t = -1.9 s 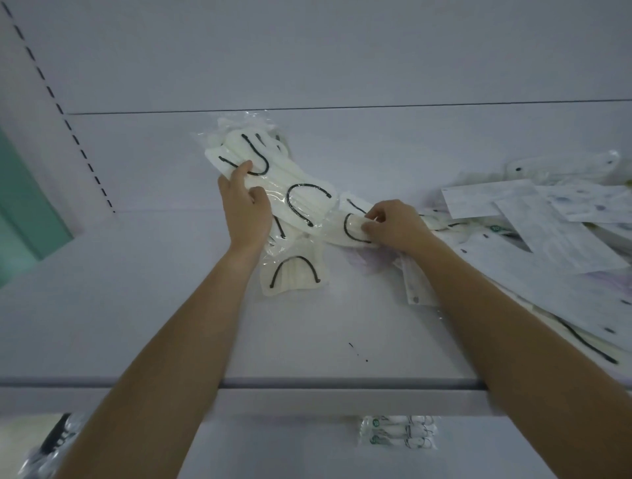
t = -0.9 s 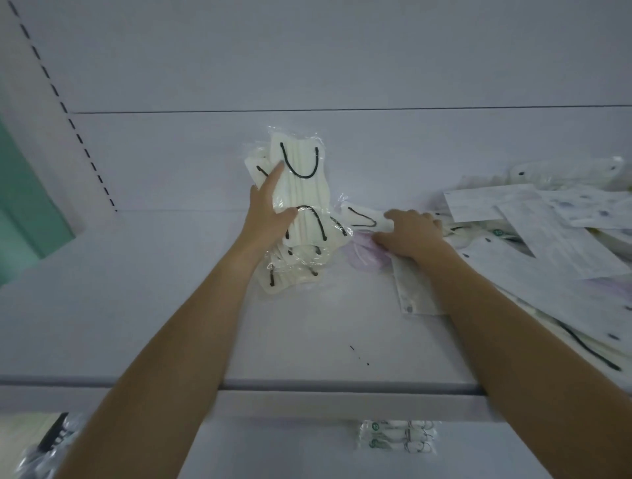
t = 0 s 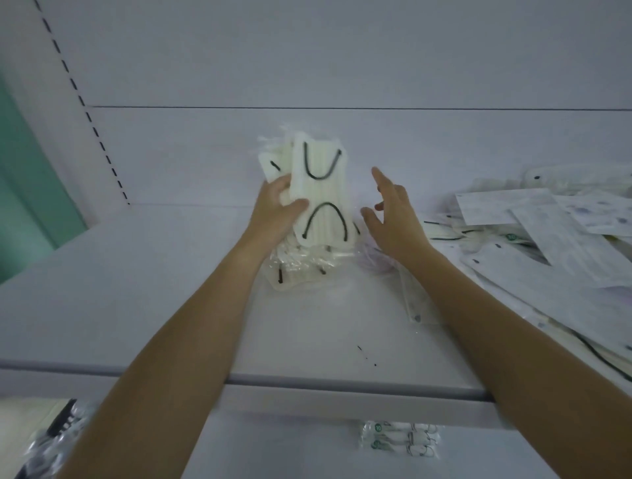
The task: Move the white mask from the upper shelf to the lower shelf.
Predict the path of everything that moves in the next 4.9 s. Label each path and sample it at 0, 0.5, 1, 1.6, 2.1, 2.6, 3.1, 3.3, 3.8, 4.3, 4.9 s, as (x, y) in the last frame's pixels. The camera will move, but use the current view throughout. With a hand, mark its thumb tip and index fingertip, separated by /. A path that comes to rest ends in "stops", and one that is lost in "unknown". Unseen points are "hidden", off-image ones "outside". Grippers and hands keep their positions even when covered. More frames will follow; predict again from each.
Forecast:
stack of white masks with black loops: (318, 196) (225, 170) (284, 175) (202, 284) outside (296, 436) (330, 372) (330, 369) (332, 367) (330, 364) (333, 360)
left hand: (306, 198)/(302, 176) (219, 198)/(194, 148) (289, 160)/(282, 151) (208, 308)/(150, 219) outside/(129, 433) (275, 457)/(278, 442) (322, 376)/(306, 339) (320, 377)/(310, 344) (328, 370)/(320, 351) (322, 364)/(316, 345) (324, 371)/(321, 354)
right hand: (362, 207)/(370, 172) (335, 234)/(329, 234) (332, 207)/(326, 186) (246, 310)/(261, 230) outside/(174, 478) (306, 447)/(336, 419) (343, 390)/(354, 362) (335, 399)/(347, 369) (331, 423)/(345, 368) (340, 396)/(344, 359) (330, 419)/(327, 373)

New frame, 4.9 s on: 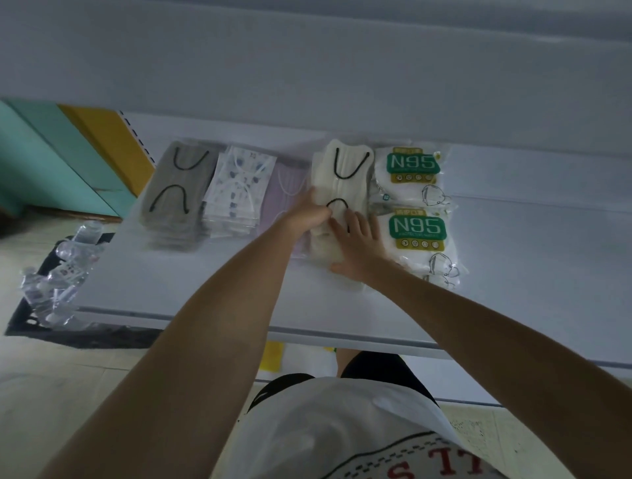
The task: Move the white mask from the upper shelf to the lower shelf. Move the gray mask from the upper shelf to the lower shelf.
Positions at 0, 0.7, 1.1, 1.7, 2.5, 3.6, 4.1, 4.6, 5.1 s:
stack of white masks with black loops: (341, 196) (335, 202) (355, 230) stops
left hand: (328, 211)/(324, 194) (303, 213)/(295, 181) (231, 254)/(240, 226) unknown
right hand: (331, 261)/(332, 213) (333, 262)/(331, 212) (301, 333)/(302, 272) unknown

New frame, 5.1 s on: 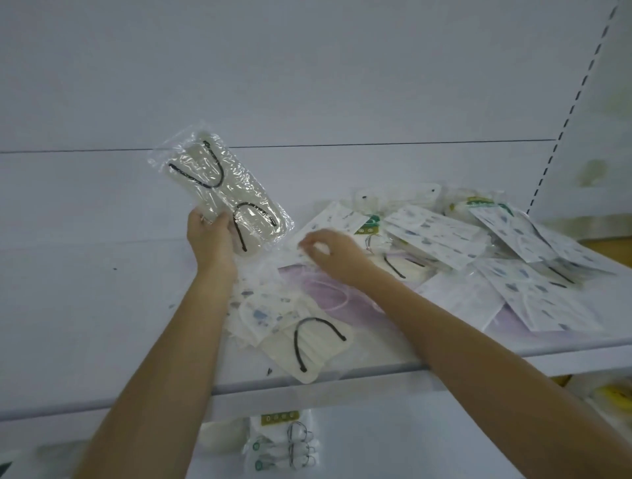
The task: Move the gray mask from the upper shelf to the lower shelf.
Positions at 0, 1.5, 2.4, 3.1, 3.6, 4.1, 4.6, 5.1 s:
stack of gray masks with black loops: (229, 193) (321, 199) (433, 203) (455, 214) (448, 217) (419, 207) (485, 228) (371, 201)
left hand: (227, 213)/(218, 212) (309, 212)/(310, 207) (426, 217)/(425, 208) (443, 227)/(440, 203) (438, 232)/(419, 193) (417, 228)/(407, 202) (482, 231)/(469, 207) (370, 224)/(337, 202)
right hand: (306, 242)/(303, 235) (388, 267)/(389, 259) (488, 260)/(470, 253) (576, 215)/(568, 199) (500, 226)/(506, 208) (557, 222)/(552, 206) (511, 221)/(513, 205) (435, 205)/(432, 181)

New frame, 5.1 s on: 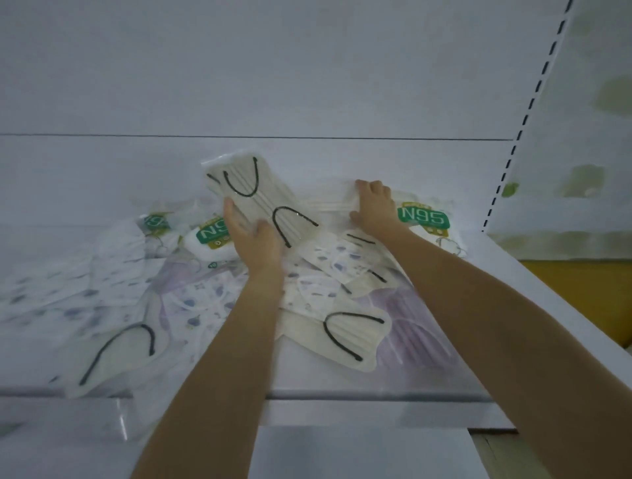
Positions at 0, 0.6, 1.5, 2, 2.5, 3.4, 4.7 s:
stack of gray masks with black loops: (265, 201) (237, 201) (246, 171) (290, 115) (106, 191) (42, 238) outside
N95 mask pack: (427, 225) (427, 225) (376, 230) (406, 228) stops
left hand: (260, 226)/(225, 200) (242, 224)/(197, 215) (251, 207)/(210, 176) (278, 155)/(244, 108) (93, 225)/(48, 180) (32, 251)/(10, 207) outside
right hand: (360, 209)/(362, 181) (363, 239)/(352, 243) (399, 254)/(401, 235) (345, 277)/(338, 257) (291, 251)/(291, 248) (198, 252)/(212, 244) outside

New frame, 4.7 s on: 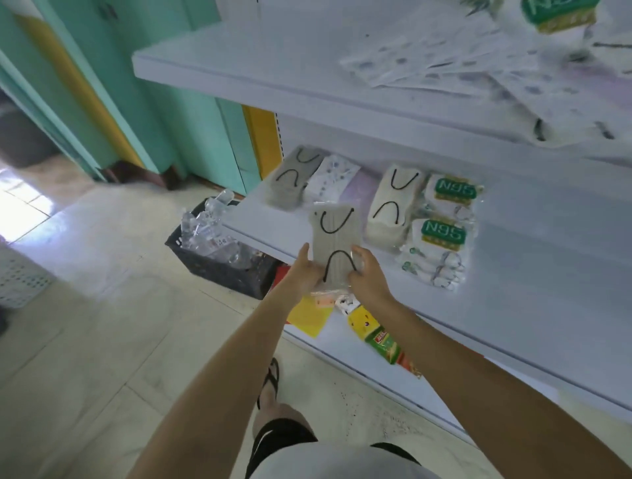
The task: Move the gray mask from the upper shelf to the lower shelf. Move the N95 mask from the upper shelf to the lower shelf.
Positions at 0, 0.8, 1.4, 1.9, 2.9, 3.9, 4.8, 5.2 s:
stack of gray masks with black loops: (336, 245) (294, 171) stops
bunch of N95 mask packs: (553, 20) (553, 20) (553, 20) (553, 20) (529, 30) outside outside outside
left hand: (324, 271)/(308, 246) (278, 175)/(282, 180) (295, 190)/(305, 180) outside (459, 26)/(447, 28) outside outside outside
right hand: (356, 274)/(353, 246) (297, 183)/(297, 186) (322, 228)/(318, 210) (617, 236)/(606, 193) (538, 30)/outside outside outside outside

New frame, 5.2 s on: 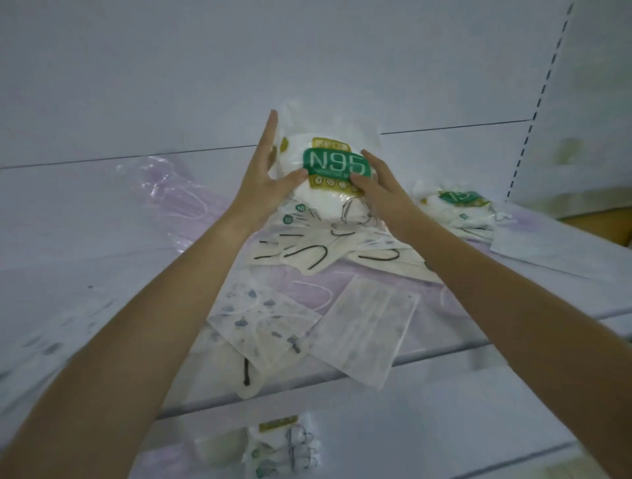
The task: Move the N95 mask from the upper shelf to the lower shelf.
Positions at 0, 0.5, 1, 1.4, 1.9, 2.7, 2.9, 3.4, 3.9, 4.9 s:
bunch of N95 mask packs: (326, 173) (407, 187) (395, 194) (390, 181) outside (274, 444) (272, 389) (269, 333) (269, 342) (265, 350)
N95 mask pack: (456, 207) (461, 192) (465, 175) (404, 174) outside (274, 434) (271, 383) (269, 329) (269, 336) (275, 405)
left hand: (308, 172)/(277, 113) (400, 191)/(400, 166) (391, 200)/(386, 175) (373, 174)/(362, 173) outside (241, 443)/(227, 452) (245, 390)/(249, 392) (254, 342)/(255, 342) (252, 340)/(254, 344) (278, 430)/(253, 401)
right hand: (348, 175)/(357, 154) (449, 177)/(450, 158) (475, 178)/(479, 158) (413, 191)/(413, 153) outside (285, 460)/(300, 409) (283, 406)/(296, 363) (274, 342)/(289, 313) (271, 342)/(275, 333) (287, 414)/(289, 390)

